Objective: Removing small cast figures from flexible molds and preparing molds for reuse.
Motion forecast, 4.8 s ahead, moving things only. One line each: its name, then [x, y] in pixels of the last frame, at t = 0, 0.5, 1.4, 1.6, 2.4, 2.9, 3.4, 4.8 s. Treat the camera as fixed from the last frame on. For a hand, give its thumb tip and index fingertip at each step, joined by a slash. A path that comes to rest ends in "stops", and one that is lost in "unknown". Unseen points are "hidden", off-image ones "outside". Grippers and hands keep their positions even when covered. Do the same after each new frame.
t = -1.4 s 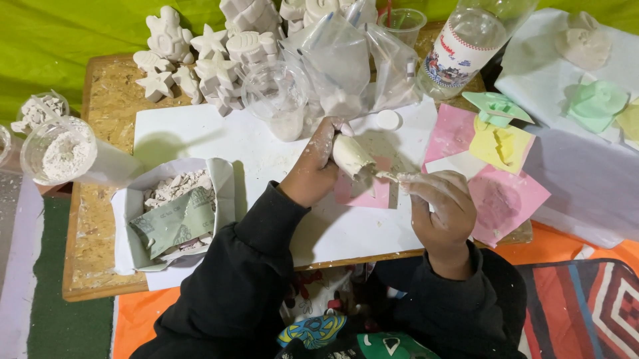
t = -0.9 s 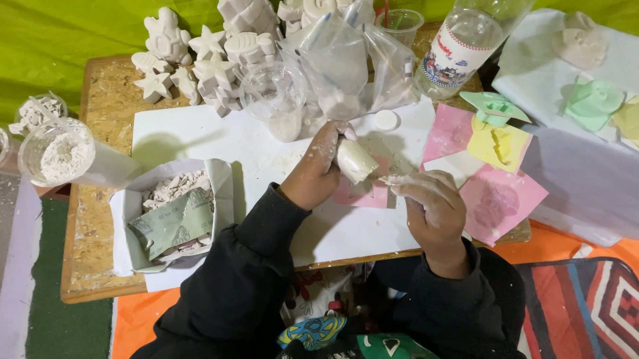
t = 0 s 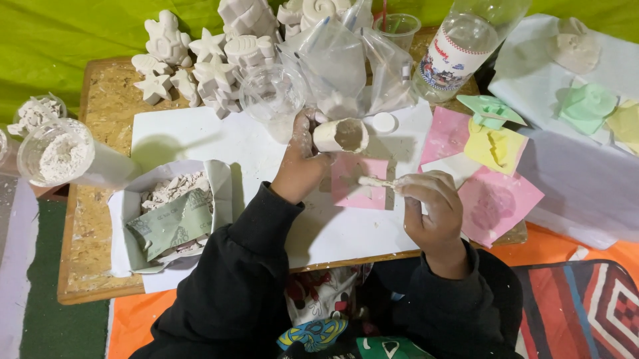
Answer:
small plaster-coated mixing cup: [339, 136] [349, 147] [399, 138] [417, 128] [408, 126] stops
plaster-coated stirring stick: [385, 183] [414, 171] [403, 113] [450, 106] [429, 112] stops
left hand: [330, 155]/[327, 120] [338, 160]/[336, 127] [362, 158]/[358, 126] [347, 154]/[350, 128] [335, 158]/[338, 157] [332, 160]/[334, 159] stops
right hand: [412, 187]/[401, 194] [455, 179]/[454, 184] [436, 114]/[436, 90] [452, 110]/[450, 85] [387, 190]/[397, 157] [387, 188]/[392, 158] [389, 186]/[395, 162] [541, 188]/[560, 171]

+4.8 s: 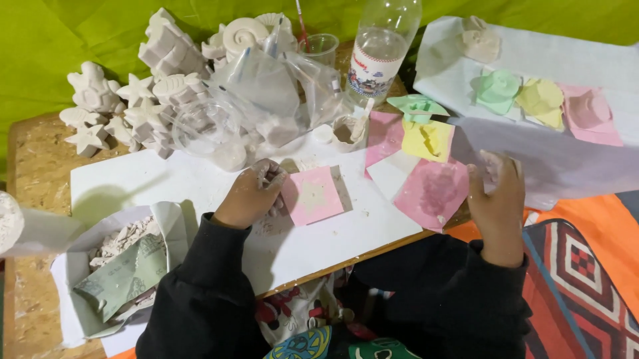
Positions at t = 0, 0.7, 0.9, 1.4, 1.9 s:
thin white scraper card: [391, 174] [391, 174] [391, 174] [365, 192] [407, 188]
right hand: [471, 170]/[484, 153] [381, 188]/[393, 177] [369, 189]/[391, 162] [393, 198]/[390, 186] [435, 199]/[441, 191]

